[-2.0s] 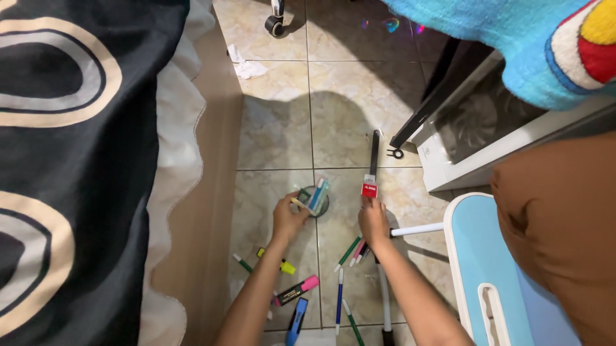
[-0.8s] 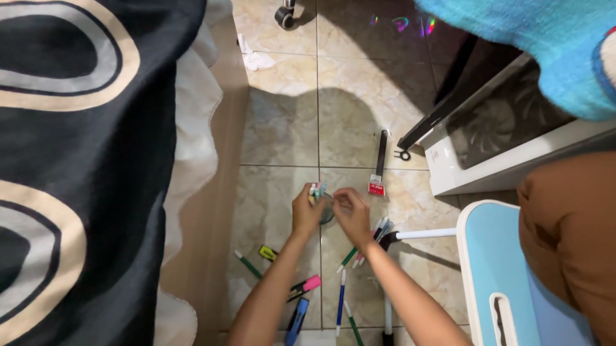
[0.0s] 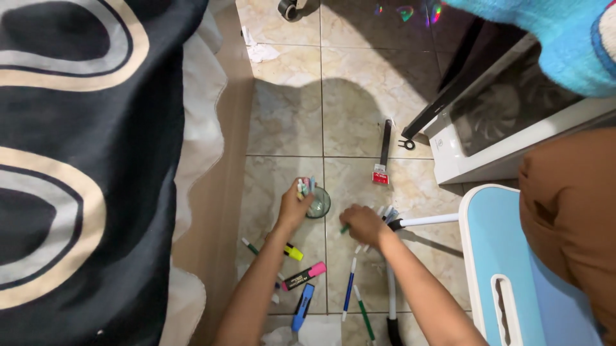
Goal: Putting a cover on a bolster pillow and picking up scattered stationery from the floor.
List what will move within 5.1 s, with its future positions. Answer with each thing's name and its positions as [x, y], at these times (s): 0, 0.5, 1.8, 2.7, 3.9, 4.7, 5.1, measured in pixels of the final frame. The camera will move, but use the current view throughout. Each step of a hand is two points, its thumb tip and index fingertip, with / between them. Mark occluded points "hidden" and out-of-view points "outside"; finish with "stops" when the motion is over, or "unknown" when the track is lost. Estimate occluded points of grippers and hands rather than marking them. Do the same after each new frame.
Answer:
round pen holder cup with markers: [316, 202] [317, 208] stops
green marker with white cap: [346, 227] [333, 183] [330, 204] hidden hidden hidden hidden
black marker with white cap: [375, 253] [375, 253] [375, 253] [350, 210] [322, 201] stops
pink marker with white cap: [363, 254] [363, 254] [363, 254] [363, 254] [363, 254] [357, 176] [329, 201]
left hand: [312, 194]/[311, 184] [315, 203]/[314, 189] [317, 205]/[312, 193] [313, 202]/[314, 195] [329, 209]/[323, 193] [304, 190]/[319, 188] [301, 187]/[319, 187]
right hand: [356, 233]/[349, 231] [328, 190]/[335, 179] [346, 210]/[349, 199] [351, 191]/[345, 174] [343, 207]/[340, 196] [347, 191]/[349, 182] [330, 198]/[331, 191]

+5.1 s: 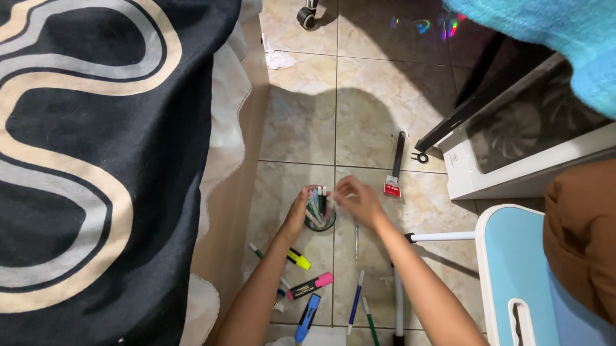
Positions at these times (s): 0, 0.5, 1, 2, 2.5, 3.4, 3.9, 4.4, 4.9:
round pen holder cup with markers: [321, 214] [316, 213] [314, 216] [316, 216] [306, 218] [309, 218] [314, 220] [310, 223] [307, 226]
black marker with white cap: [323, 202] [323, 202] [317, 200] [316, 199] [304, 200] [308, 201] [312, 202] [308, 205] hidden
pink marker with white cap: [332, 202] [327, 211] [323, 201] [322, 200] [310, 201] [313, 202] [318, 205] hidden hidden
clear pen: [356, 238] [345, 233] [339, 224] [321, 198] [321, 198] [321, 198] [321, 198] hidden hidden
left hand: [303, 188]/[321, 188] [305, 190]/[317, 188] [326, 203]/[317, 187] [323, 209]/[317, 186] [311, 209]/[306, 188] [315, 209]/[309, 189] [317, 211]/[313, 192] [319, 212]/[312, 194] [312, 211]/[309, 206]
right hand: [333, 199]/[334, 192] [357, 223]/[349, 219] [362, 202]/[361, 196] [380, 209]/[378, 194] [375, 210]/[376, 200] [366, 206]/[366, 196] [366, 211]/[364, 205] [340, 211]/[340, 205] [326, 186]/[324, 184]

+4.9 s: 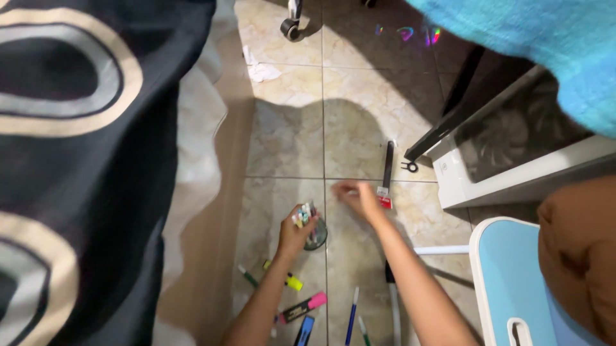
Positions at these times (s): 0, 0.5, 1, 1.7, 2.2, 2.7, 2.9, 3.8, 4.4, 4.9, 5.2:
round pen holder cup with markers: [313, 234] [312, 222] [325, 207] [336, 209] [330, 208] [329, 211] [328, 215] [327, 210] [330, 216] [338, 216] [339, 217]
ruler in sleeve with red label: [387, 175] [379, 169] [346, 209] [361, 213] [354, 213] [354, 213] [354, 213] [366, 212] [357, 165] [362, 172] [357, 176]
black keycap puller: [410, 166] [410, 166] [410, 166] [410, 166] [418, 154] [389, 166] [352, 191] hidden hidden hidden hidden
left hand: [318, 218]/[315, 214] [314, 207]/[314, 205] [327, 193]/[328, 190] [340, 194]/[340, 192] [334, 195]/[334, 192] [334, 198]/[334, 197] [332, 204]/[332, 201] [335, 223]/[316, 186] [338, 233]/[328, 198] [344, 233]/[336, 200] [343, 235]/[335, 202]
right hand: [333, 194]/[331, 192] [364, 162]/[369, 144] [352, 181]/[350, 175] [366, 183]/[365, 180] [398, 163]/[401, 153] [391, 176]/[391, 164] [359, 197]/[350, 183] [366, 221]/[357, 213] [360, 162]/[361, 155] [358, 171]/[358, 163] [351, 175]/[350, 168]

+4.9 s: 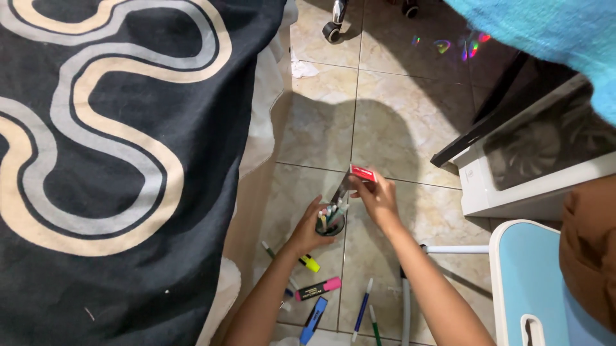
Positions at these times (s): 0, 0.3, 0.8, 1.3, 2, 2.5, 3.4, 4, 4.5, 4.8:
round pen holder cup with markers: [330, 222] [331, 224] [330, 223] [331, 222] [341, 223] [348, 223] [357, 224] [348, 213] stops
ruler in sleeve with red label: [347, 186] [339, 192] [333, 203] [364, 191] stops
yellow highlighter: [307, 260] [307, 260] [307, 260] [307, 260] [307, 260] [317, 264] [349, 229] hidden hidden hidden
green marker with white cap: [272, 257] [272, 257] [272, 257] [272, 257] [272, 257] [272, 257] [272, 257] [272, 257] [298, 242] [319, 208]
left hand: [334, 241]/[330, 205] [334, 243]/[328, 207] [331, 240]/[318, 205] [325, 220]/[314, 208] [337, 222]/[327, 207] [308, 268]/[305, 250] [339, 225]/[337, 215] [317, 210]/[310, 211] [298, 246]/[292, 241] [321, 211]/[319, 210]
right hand: [352, 179]/[353, 170] [345, 183]/[344, 174] [340, 198]/[335, 189] [355, 205]/[348, 187] [337, 241]/[342, 203] [345, 240]/[352, 205] [351, 208]/[350, 200] [351, 219]/[349, 191] [353, 225]/[352, 201] [350, 224]/[348, 199]

